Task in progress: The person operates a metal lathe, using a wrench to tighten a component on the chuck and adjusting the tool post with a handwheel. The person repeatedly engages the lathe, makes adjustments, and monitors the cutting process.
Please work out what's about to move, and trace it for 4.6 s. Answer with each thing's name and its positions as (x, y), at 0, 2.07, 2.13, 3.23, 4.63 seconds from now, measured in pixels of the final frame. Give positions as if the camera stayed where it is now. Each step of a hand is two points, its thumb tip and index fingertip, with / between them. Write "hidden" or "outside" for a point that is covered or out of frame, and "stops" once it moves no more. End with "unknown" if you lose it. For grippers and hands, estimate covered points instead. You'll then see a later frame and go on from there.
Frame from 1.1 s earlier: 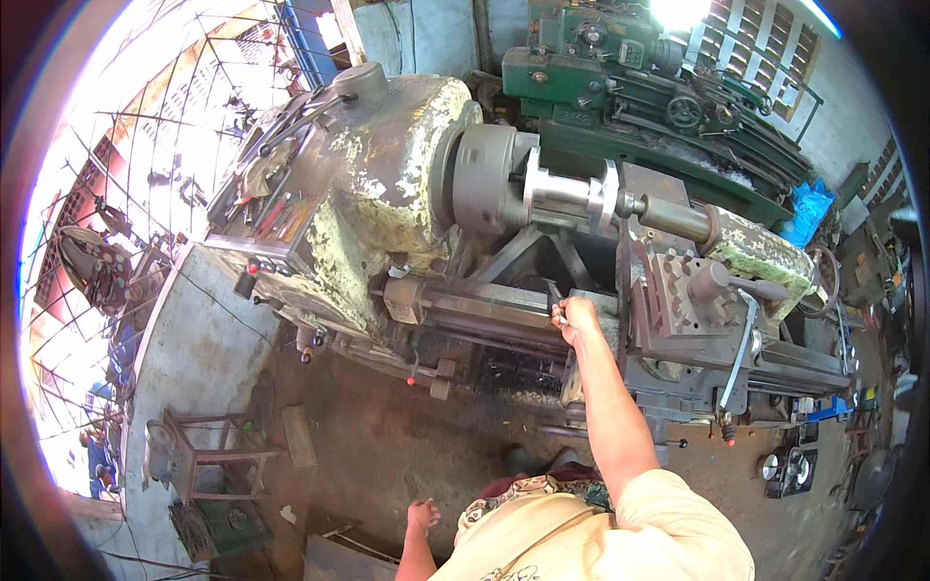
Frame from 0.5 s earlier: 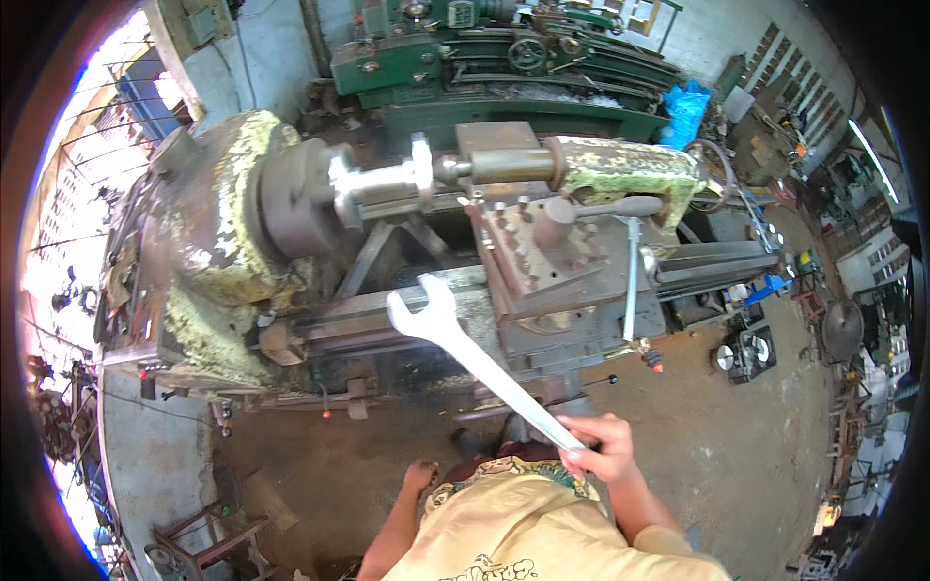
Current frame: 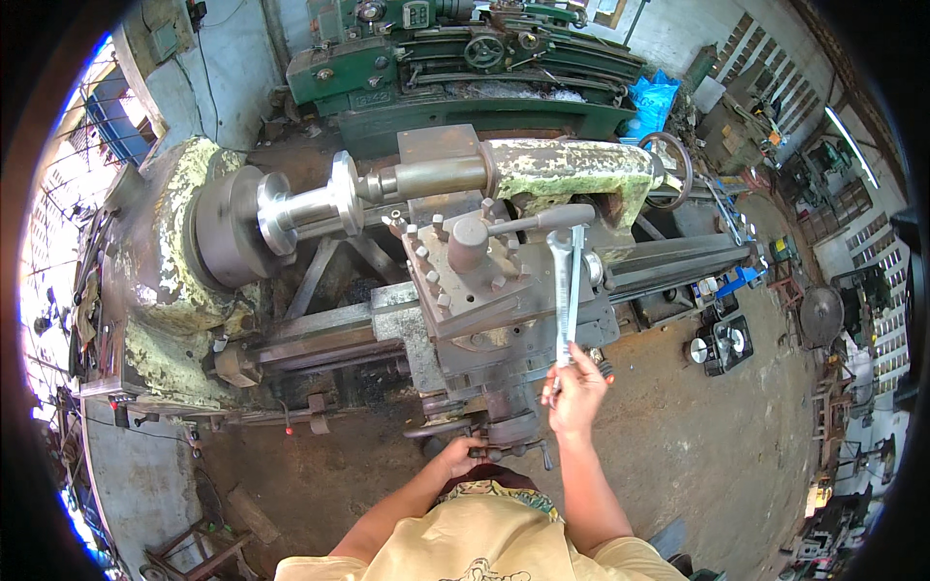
large silver combination wrench: (562, 298) (512, 302) stops
cross-slide dial with crank handle: (513, 433) (454, 399) (455, 400) (466, 407) (492, 436)
left hand: (482, 441)/(490, 437) (488, 443)/(489, 439) (494, 444)/(497, 440) (406, 436)/(407, 441) (403, 432)/(403, 438)
right hand: (560, 365)/(568, 340) (487, 447)/(514, 414) (487, 447)/(514, 414) (487, 448)/(512, 412) (523, 434)/(504, 422)

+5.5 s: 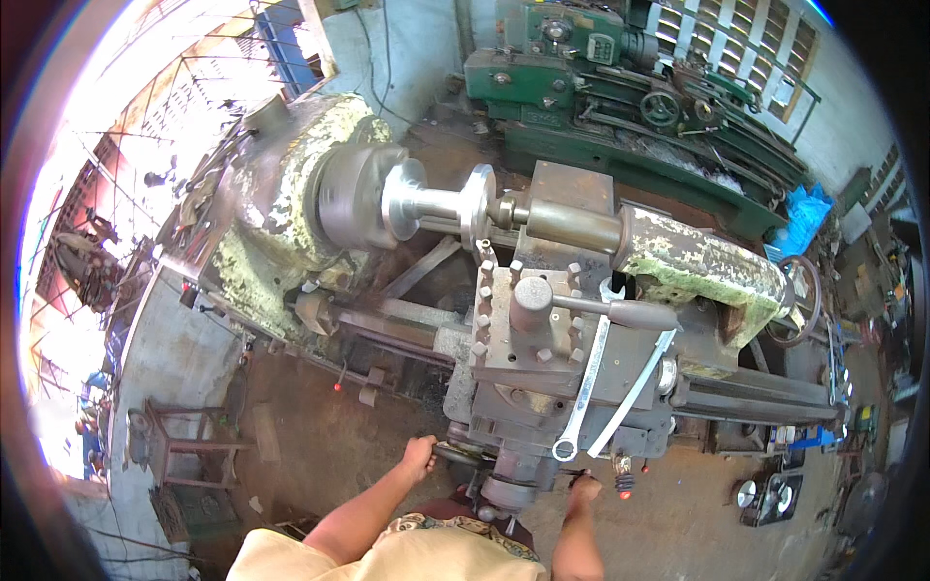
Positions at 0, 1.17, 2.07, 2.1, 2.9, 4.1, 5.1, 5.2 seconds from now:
left hand: (434, 440)/(434, 447) (427, 500)/(416, 487) (405, 553)/(403, 553) stops
right hand: (588, 470)/(580, 477) (632, 436)/(640, 440) (644, 431)/(648, 431) (644, 431)/(648, 431) (650, 426)/(654, 425) stops

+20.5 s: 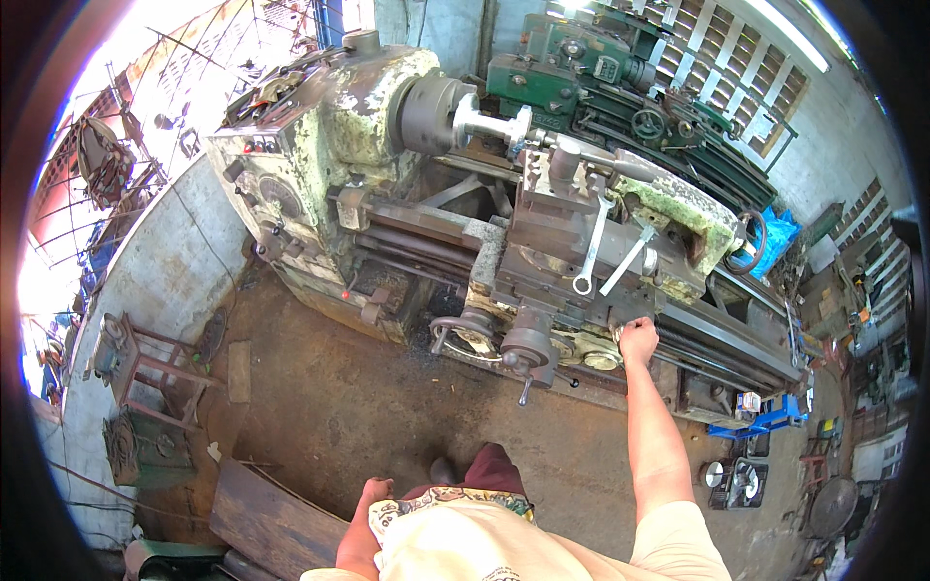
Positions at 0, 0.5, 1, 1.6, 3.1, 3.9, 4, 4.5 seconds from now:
left hand: (393, 481)/(391, 483) (409, 444)/(396, 439) (450, 364)/(417, 346) (474, 336)/(429, 323) (466, 335)/(424, 323) (462, 334)/(424, 327) (464, 329)/(427, 330) (463, 329)/(421, 337)
right hand: (634, 322)/(635, 324) (632, 324)/(633, 327) (629, 329)/(631, 330) (629, 331)/(630, 334) (628, 333)/(629, 335) (576, 385)/(570, 389) stops

